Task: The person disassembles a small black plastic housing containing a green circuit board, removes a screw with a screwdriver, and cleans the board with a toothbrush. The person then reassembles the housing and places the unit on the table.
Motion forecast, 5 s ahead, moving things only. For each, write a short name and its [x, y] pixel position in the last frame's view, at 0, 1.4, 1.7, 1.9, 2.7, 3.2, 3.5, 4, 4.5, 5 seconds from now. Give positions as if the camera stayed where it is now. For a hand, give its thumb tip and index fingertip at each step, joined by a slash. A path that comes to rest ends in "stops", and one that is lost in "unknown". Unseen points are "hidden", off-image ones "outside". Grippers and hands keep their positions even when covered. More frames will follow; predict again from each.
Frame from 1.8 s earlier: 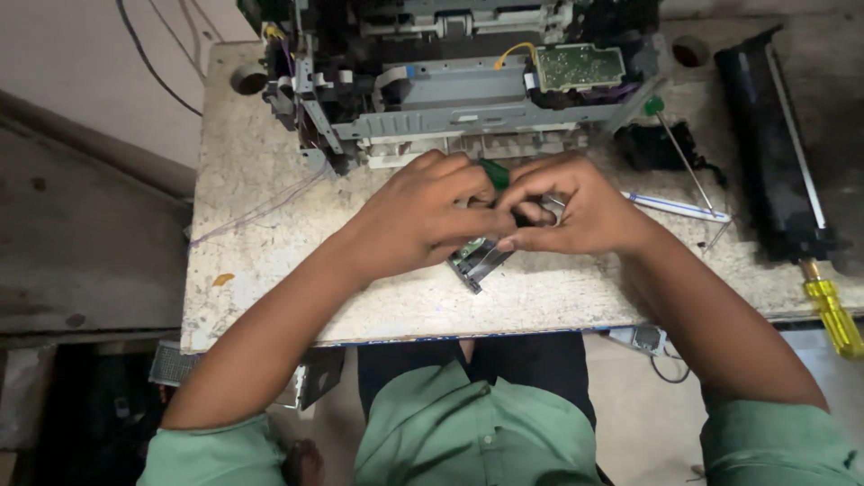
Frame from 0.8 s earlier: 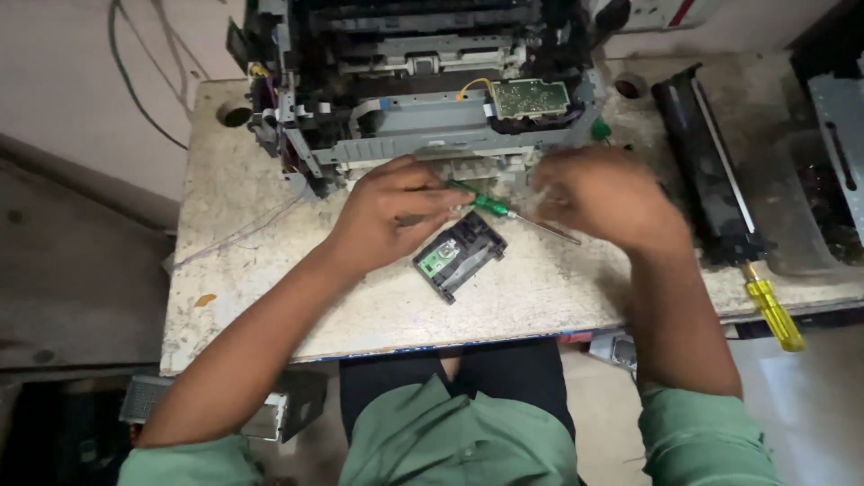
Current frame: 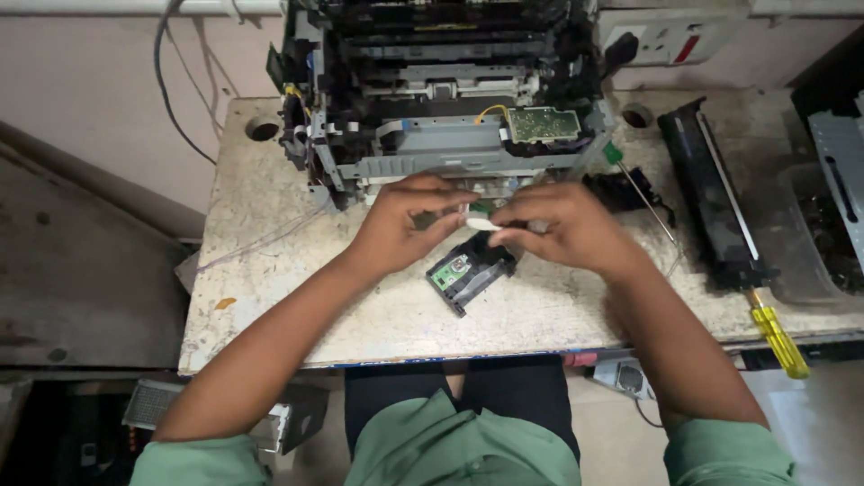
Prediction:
white toothbrush: [543, 225] [533, 193] [525, 196] [533, 192] [531, 196] [547, 180] [541, 183] [545, 184] stops
tiny clear lens piece: [466, 209] hidden hidden hidden [474, 185] stops
left hand: [462, 222]/[475, 197] [459, 197]/[474, 175] [461, 195]/[478, 173] [465, 193]/[479, 172] [461, 196]/[479, 177] [470, 194]/[473, 178] stops
right hand: [499, 245]/[496, 226] [489, 195]/[487, 186] [494, 204]/[490, 194] [492, 193]/[493, 186] [493, 206]/[498, 191] [506, 185]/[510, 170] [501, 190]/[501, 180] [505, 192]/[511, 177] stops

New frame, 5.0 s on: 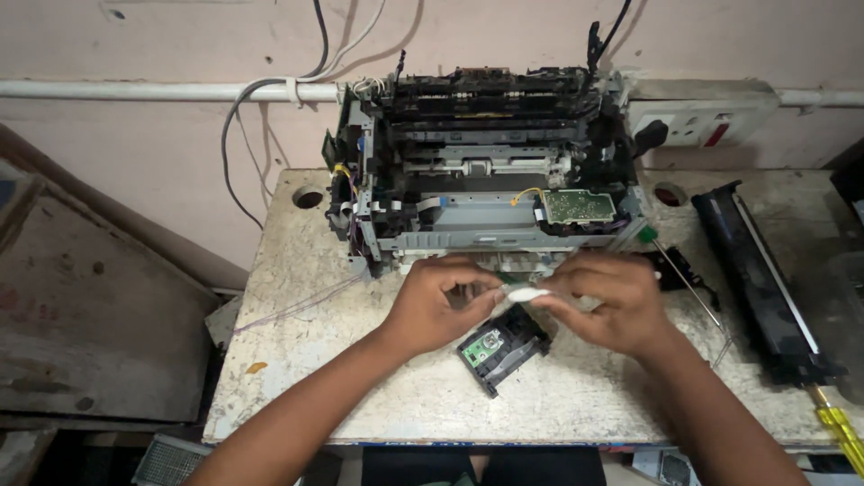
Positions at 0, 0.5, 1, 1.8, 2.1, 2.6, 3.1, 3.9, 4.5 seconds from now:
white toothbrush: [583, 286] [583, 291] [600, 294] [593, 345] [596, 352] [587, 364] [599, 362] [604, 330] [597, 306]
tiny clear lens piece: [504, 290] [506, 294] [508, 298] [527, 331] [526, 334] [523, 340] [530, 339] [529, 334] [524, 332]
left hand: [499, 301]/[504, 288] [501, 303]/[506, 289] [499, 309]/[504, 298] [520, 342]/[524, 329] [520, 345]/[527, 319] [522, 351]/[533, 331] [527, 352]/[527, 297] [528, 353]/[533, 310] [522, 342]/[527, 300]
right hand: [537, 304]/[543, 293] [541, 302]/[547, 290] [556, 292]/[564, 279] [541, 340]/[532, 319] [543, 348]/[533, 326] [539, 357]/[526, 333] [539, 349]/[529, 328] [539, 336]/[550, 313] [581, 322]/[582, 292]

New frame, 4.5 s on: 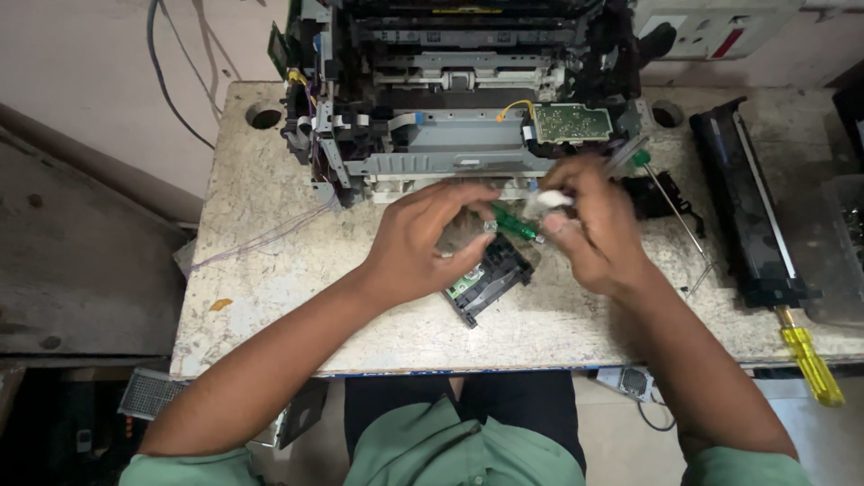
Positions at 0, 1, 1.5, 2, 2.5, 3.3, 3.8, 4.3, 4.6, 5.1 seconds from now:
white toothbrush: [567, 200] [578, 202] [561, 215] [579, 207] [583, 206] [544, 253] [553, 244] [549, 239] stops
left hand: [489, 239]/[494, 192] [481, 235]/[487, 188] [484, 242]/[494, 196] [488, 240]/[494, 194] [486, 244]/[488, 199] [489, 247]/[494, 203] [495, 255]/[497, 203] [492, 253]/[495, 211] stops
right hand: [550, 216]/[552, 186] [522, 219]/[536, 204] [509, 235]/[519, 220] [519, 228]/[530, 207] [540, 204]/[544, 194] [530, 249]/[500, 234] [512, 246]/[506, 227] [525, 245]/[502, 225] [518, 247]/[499, 233] [528, 252]/[502, 238]

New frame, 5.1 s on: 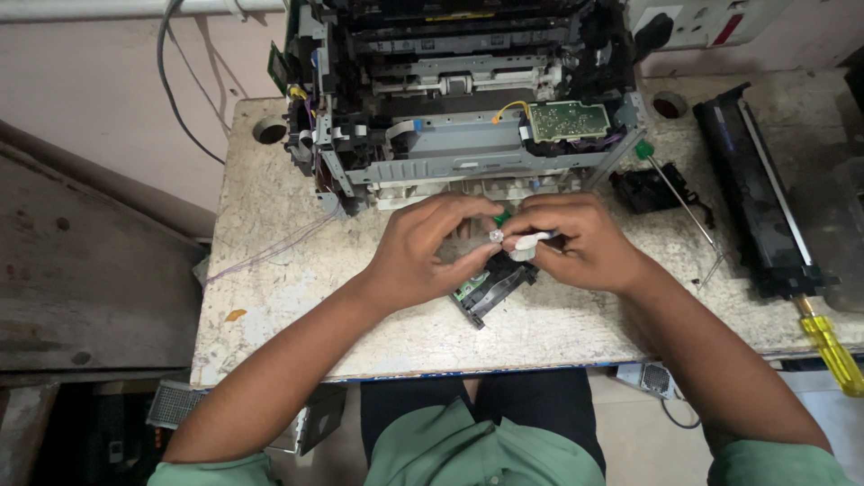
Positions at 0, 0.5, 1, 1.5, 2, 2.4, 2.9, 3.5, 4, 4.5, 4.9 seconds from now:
white toothbrush: [549, 235] [548, 239] [550, 239] [546, 242] [571, 220] [570, 209] [566, 212] [570, 214] [574, 211] [565, 218] [576, 215]
right hand: [533, 247]/[506, 235] [530, 251]/[505, 240] [533, 250]/[507, 239] [532, 253]/[503, 242] [551, 230]/[551, 213] [519, 224]/[538, 228] [519, 236]/[542, 232] [521, 231]/[541, 230] [520, 227]/[542, 231] [517, 235]/[538, 238] [521, 228]/[548, 229]

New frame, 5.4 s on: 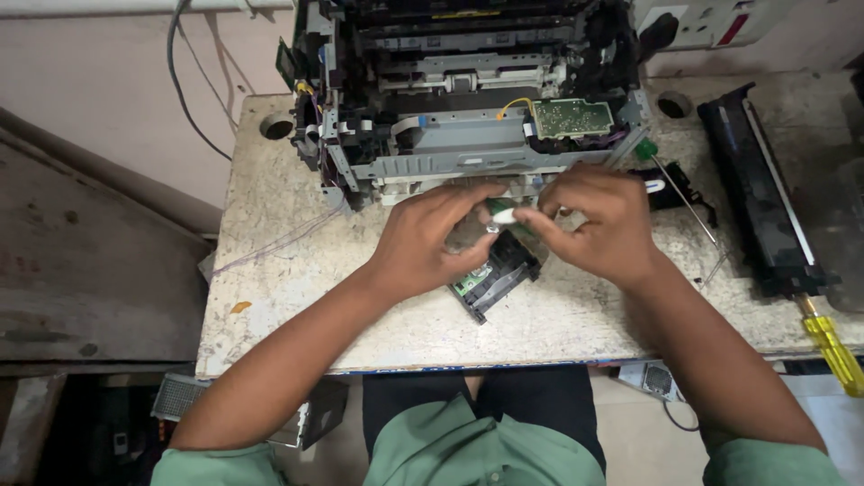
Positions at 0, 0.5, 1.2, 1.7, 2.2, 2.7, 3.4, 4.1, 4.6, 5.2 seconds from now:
white toothbrush: [578, 201] [563, 211] [613, 194] [608, 241] stops
tiny clear lens piece: [493, 228] [493, 230] [494, 232] [500, 234] [501, 240] [516, 215] [500, 235] [498, 244] [495, 249] [505, 241]
left hand: [490, 241]/[499, 186] [491, 246]/[503, 190] [493, 246]/[504, 197] [495, 249]/[510, 198] [498, 256]/[511, 208] [480, 322]/[497, 250] [492, 321]/[479, 271] [484, 327]/[504, 224] [488, 334]/[494, 224] [482, 324]/[497, 204]
right hand: [517, 217]/[545, 217] [511, 224]/[535, 226] [540, 206]/[566, 206] [530, 215]/[527, 202] [510, 245]/[509, 213] [536, 226]/[514, 209] [510, 242]/[503, 230] [511, 255]/[502, 241] [506, 257]/[500, 244] [515, 248]/[510, 235]

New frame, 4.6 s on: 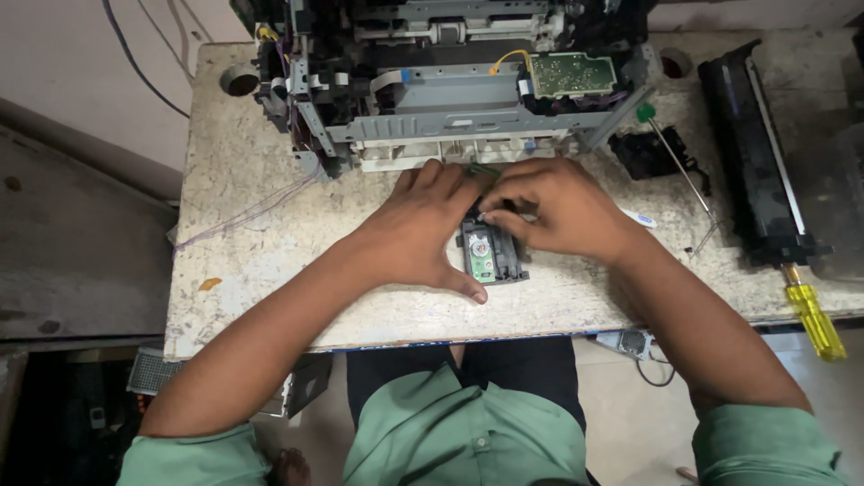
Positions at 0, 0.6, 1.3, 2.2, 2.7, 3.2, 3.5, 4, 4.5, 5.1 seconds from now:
black plastic housing with green circuit board: [491, 247] [494, 252] [498, 254] [503, 258] stops
tiny clear lens piece: [482, 216] [493, 207] [478, 229] [483, 237] hidden hidden hidden hidden hidden hidden
left hand: [475, 305]/[481, 189] [468, 294]/[484, 168] [466, 284]/[482, 203] [467, 287]/[484, 212] [465, 286]/[477, 213] [466, 285]/[478, 210] [466, 285]/[476, 211] [468, 283]/[480, 207] stops
right hand: [493, 225]/[487, 211] [503, 215]/[498, 201] [493, 241]/[488, 226] [507, 245]/[490, 231] [514, 245]/[488, 238] [496, 246]/[486, 237] [496, 244]/[489, 229] [520, 246]/[482, 239] [518, 244]/[482, 243] [495, 250]/[489, 234]

